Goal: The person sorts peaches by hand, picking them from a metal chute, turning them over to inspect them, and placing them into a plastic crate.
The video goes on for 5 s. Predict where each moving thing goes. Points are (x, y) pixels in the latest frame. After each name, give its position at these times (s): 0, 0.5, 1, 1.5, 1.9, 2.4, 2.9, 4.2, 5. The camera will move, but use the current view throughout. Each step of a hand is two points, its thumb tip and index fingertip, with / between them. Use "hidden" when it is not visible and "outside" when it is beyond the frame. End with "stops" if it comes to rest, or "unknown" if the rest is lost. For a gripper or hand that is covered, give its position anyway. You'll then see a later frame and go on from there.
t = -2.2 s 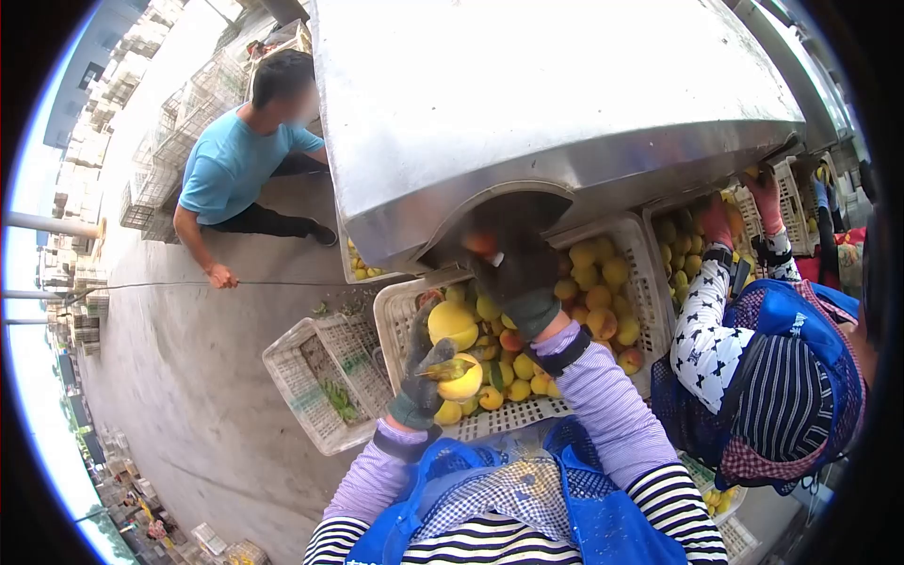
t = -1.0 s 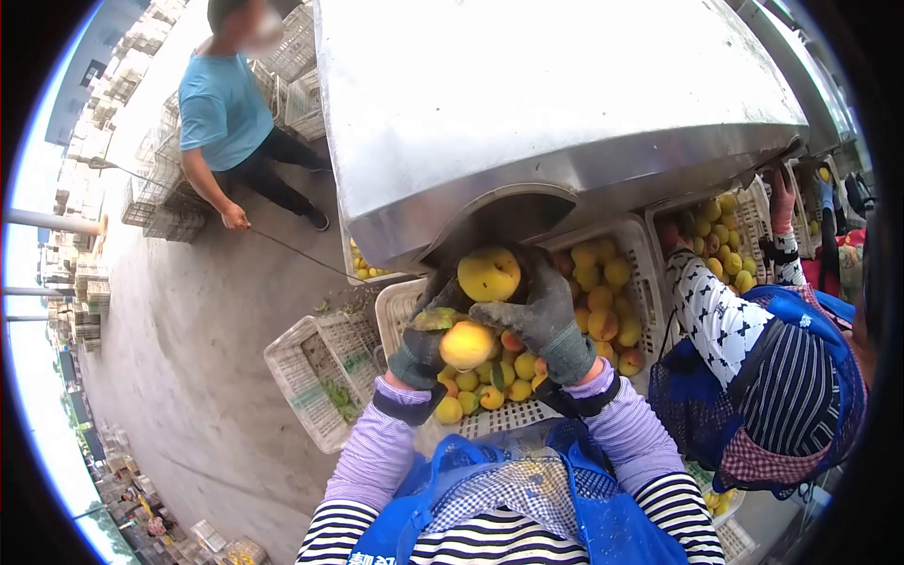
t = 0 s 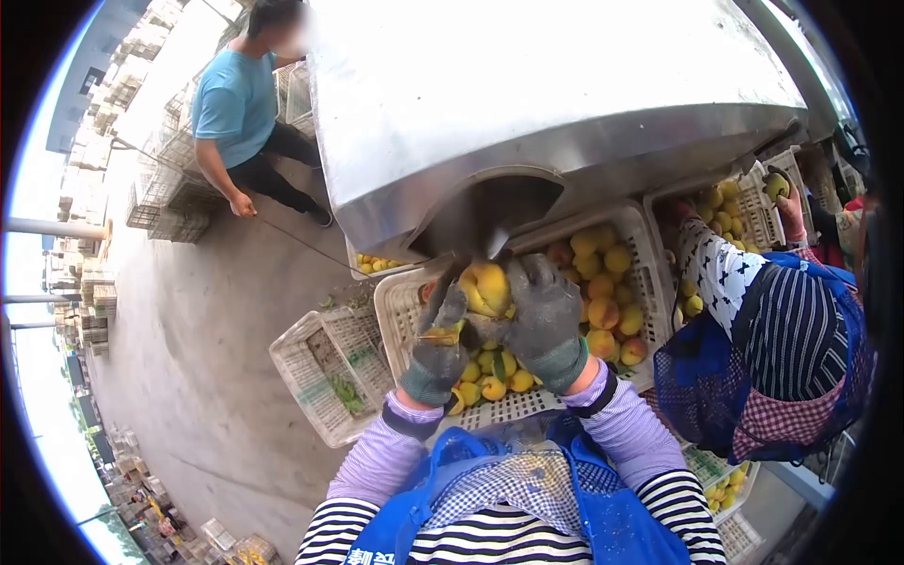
yellow peach: hidden hidden (493, 271) (518, 265) (470, 216) hidden hidden hidden hidden
yellow-green peach: hidden hidden (464, 301) (487, 325) (456, 323) (479, 296) (474, 194) hidden hidden
yellow peach: hidden hidden hidden hidden hidden hidden hidden (499, 308) (467, 213)
red-blushed peach: hidden hidden hidden hidden hidden hidden hidden (484, 353) (445, 321)
left hand: (472, 309)/(461, 262) (479, 303)/(467, 284) (456, 277)/(470, 277) (481, 282)/(491, 251) (437, 293)/(454, 277) (454, 281)/(477, 266) (453, 278)/(473, 275) (484, 320)/(482, 296) (438, 303)/(438, 277)
right hand: (474, 309)/(502, 254) (497, 249)/(507, 240) (491, 286)/(497, 266) (501, 294)/(534, 232) (462, 231)/(478, 204) (469, 327)/(490, 257) (476, 212)/(489, 178) (498, 338)/(496, 293) (458, 220)/(478, 193)

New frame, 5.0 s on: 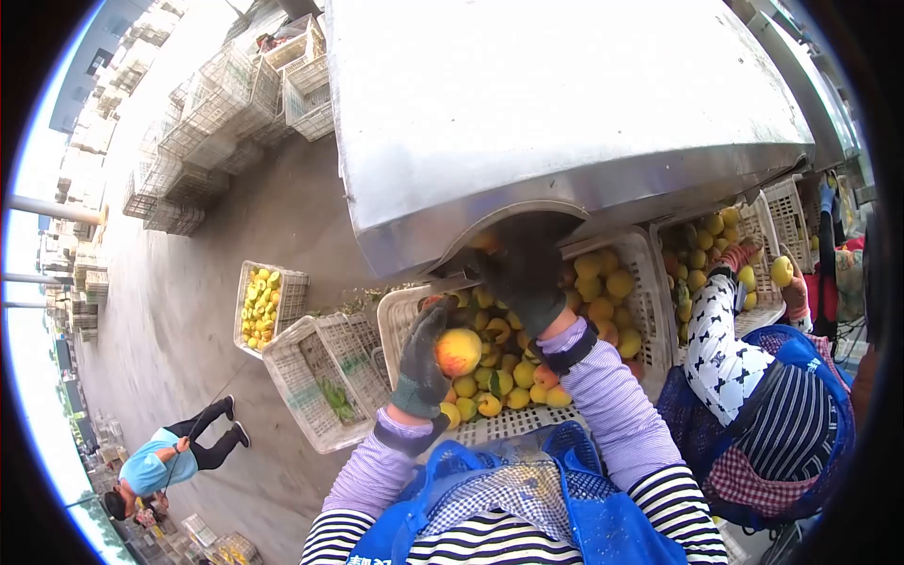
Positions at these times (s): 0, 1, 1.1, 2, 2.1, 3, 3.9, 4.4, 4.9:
red-blushed peach: (458, 352) (491, 246) (492, 230) hidden hidden hidden hidden hidden hidden
yellow peach: hidden hidden hidden hidden (512, 286) (489, 224) hidden hidden hidden
left hand: (452, 334)/(452, 307) (446, 303)/(469, 302) (446, 301)/(464, 305) (476, 301)/(462, 293) (476, 300)/(463, 293) (456, 287)/(471, 263) (482, 296)/(470, 286) (479, 320)/(474, 310) (461, 296)/(487, 290)
right hand: (475, 250)/(497, 222) (475, 266)/(488, 223) (478, 249)/(489, 211) (503, 292)/(507, 278) (511, 288)/(512, 276) (480, 242)/(503, 201) (504, 243)/(516, 226) (514, 296)/(514, 288) (506, 333)/(516, 285)

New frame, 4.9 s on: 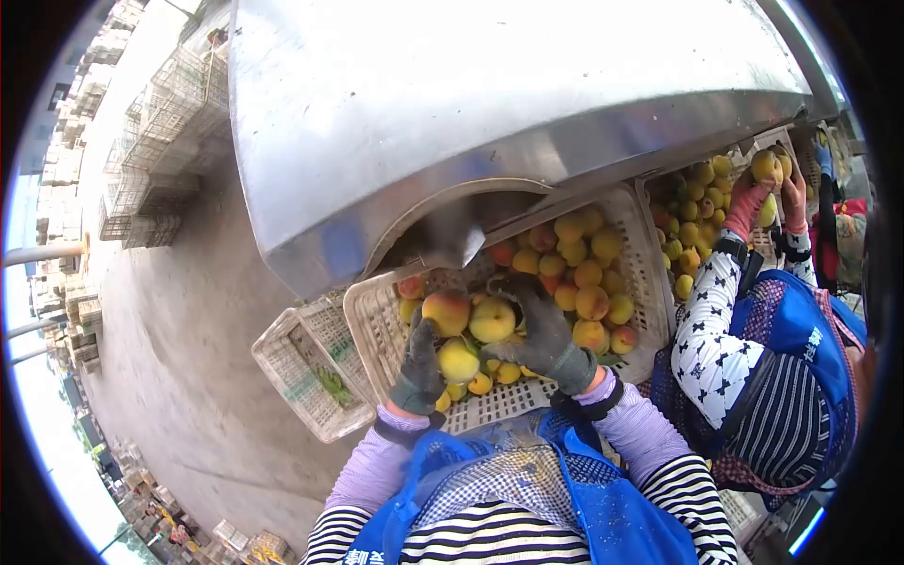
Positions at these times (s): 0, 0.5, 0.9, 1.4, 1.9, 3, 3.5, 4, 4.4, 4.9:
red-blushed peach: (445, 312) (439, 324) (479, 356) hidden hidden hidden hidden hidden hidden hidden
yellow-green peach: (458, 360) (454, 377) (461, 413) (442, 359) (493, 351) hidden hidden hidden hidden hidden
yellow-orange peach: hidden hidden hidden hidden hidden hidden (519, 330) (458, 267) hidden hidden
red and orange peach: hidden hidden hidden hidden hidden hidden (459, 334) (422, 341) (449, 341) (502, 364)
yellow peach: hidden hidden hidden hidden hidden hidden (489, 383) (452, 394) (425, 379) (422, 379)
left hand: (429, 316)/(461, 297) (451, 352)/(418, 304) (461, 373)/(456, 316) (450, 346)/(426, 300) (475, 368)/(477, 327) (436, 279)/(423, 277) (465, 355)/(486, 322) (442, 371)/(418, 326) (457, 370)/(418, 332) (500, 391)/(476, 380)
right hand: (487, 348)/(494, 290) (440, 263)/(459, 222) (477, 399)/(479, 314) (445, 285)/(460, 226) (490, 387)/(516, 322) (494, 303)/(486, 279) (506, 373)/(533, 297) (447, 288)/(469, 241) (472, 366)/(483, 285) (478, 410)/(522, 331)

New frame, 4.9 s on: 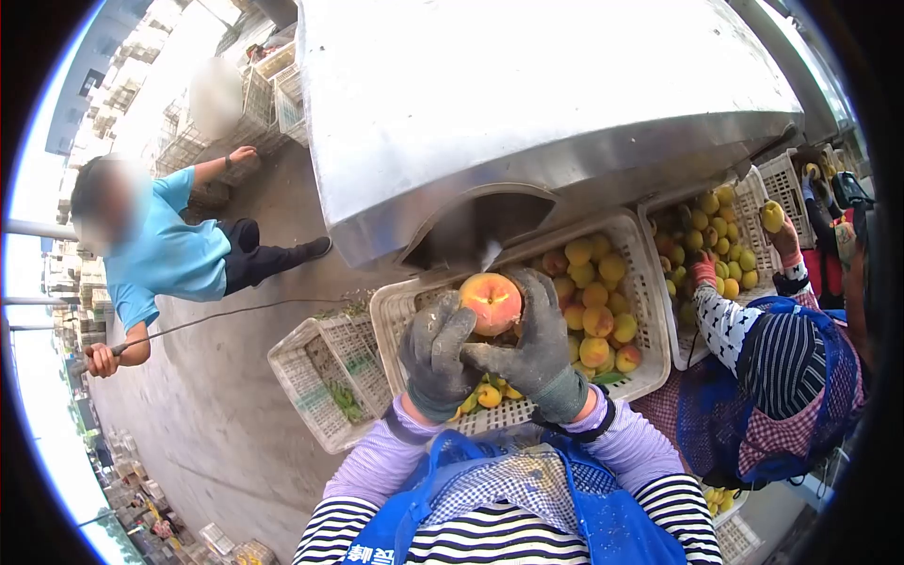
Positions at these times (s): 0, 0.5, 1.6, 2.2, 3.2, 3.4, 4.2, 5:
red and orange peach: (490, 304) (457, 246) hidden hidden hidden hidden hidden hidden
yellow peach: (427, 330) (425, 328) (468, 308) (454, 224) hidden hidden hidden hidden
red-blushed peach: hidden hidden hidden hidden (490, 283) (520, 281) (520, 343) (463, 249)
large yellow-green peach: hidden hidden hidden hidden hidden hidden (483, 318) (422, 319)
orange peach: hidden hidden hidden hidden hidden hidden (484, 366) (436, 363)
left hand: (490, 333)/(468, 310) (450, 316)/(415, 285) (449, 304)/(463, 283) (412, 293)/(434, 294) (468, 329)/(446, 318) (474, 334)/(450, 318) (478, 336)/(489, 306) (417, 336)/(427, 312)
right hand: (470, 343)/(506, 276) (448, 258)/(462, 218) (460, 343)/(479, 277) (454, 238)/(458, 202) (488, 294)/(490, 267) (516, 299)/(513, 263) (507, 369)/(525, 298) (452, 263)/(469, 224)

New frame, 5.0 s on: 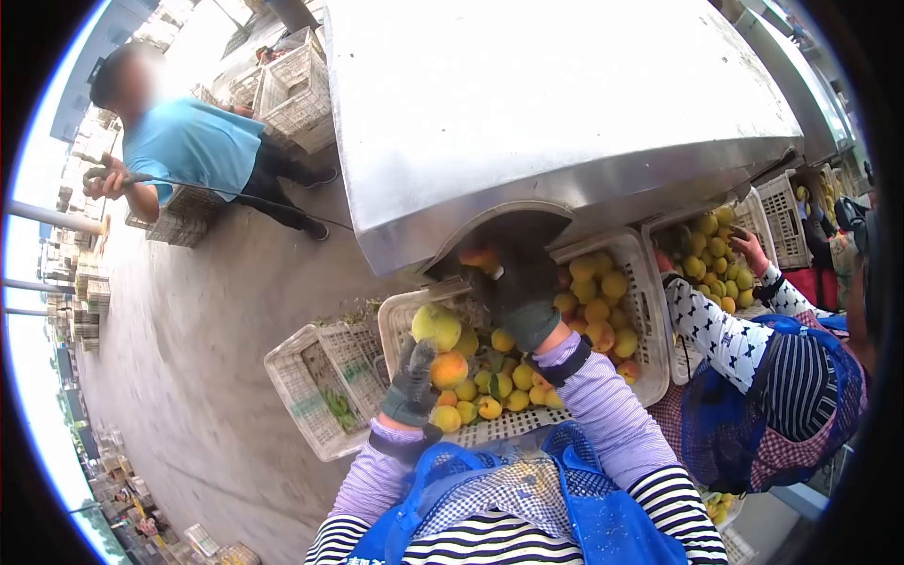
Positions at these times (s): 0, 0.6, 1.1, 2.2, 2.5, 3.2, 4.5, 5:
large yellow-green peach: (436, 326) (521, 338) (510, 344) (476, 325) (500, 302) hidden hidden hidden
orange peach: (449, 370) (485, 399) (477, 400) (464, 381) (481, 369) (477, 335) hidden hidden
left hand: (432, 343)/(441, 320) (482, 366)/(505, 335) (498, 366)/(505, 330) (461, 327)/(485, 308) (478, 325)/(483, 290) (447, 308)/(481, 292) (512, 312)/(502, 304) (479, 342)/(474, 322)
right hand: (469, 272)/(487, 234) (532, 353)/(510, 316) (498, 373)/(514, 309) (474, 355)/(492, 288) (483, 329)/(515, 271) (476, 360)/(484, 298) (523, 295)/(525, 290) (489, 298)/(492, 280)

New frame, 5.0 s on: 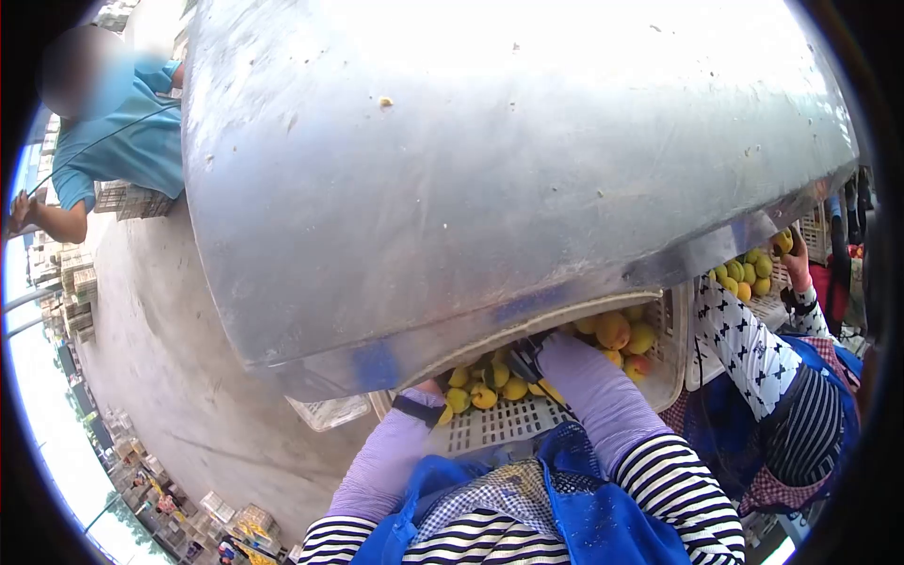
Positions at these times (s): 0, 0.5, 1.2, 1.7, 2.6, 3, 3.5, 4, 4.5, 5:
peach with leaves: hidden (505, 377) (448, 306) hidden hidden hidden hidden hidden hidden hidden
yellow peach: hidden (473, 426) (440, 403) (439, 384) hidden hidden hidden hidden hidden hidden
red-blushed peach: hidden hidden hidden hidden hidden hidden (462, 326) (495, 377) hidden hidden
yellow peach with leaf: hidden hidden hidden hidden hidden hidden (444, 379) (462, 427) (428, 397) (470, 405)
left hand: (460, 337)/(454, 312) (472, 394)/(480, 355) (424, 373)/(446, 350) (416, 379)/(455, 350) (472, 346)/(451, 330) (484, 354)/(471, 333) (446, 345)/(438, 311) (462, 396)/(464, 347) (415, 384)/(432, 345) (423, 388)/(480, 362)
right hand: (473, 294)/(477, 270) (495, 418)/(530, 359) (445, 307)/(491, 276) (449, 426)/(485, 356) (482, 294)/(494, 276) (481, 327)/(482, 323) (477, 333)/(464, 323) (488, 406)/(524, 346) (433, 297)/(449, 249) (477, 434)/(499, 380)

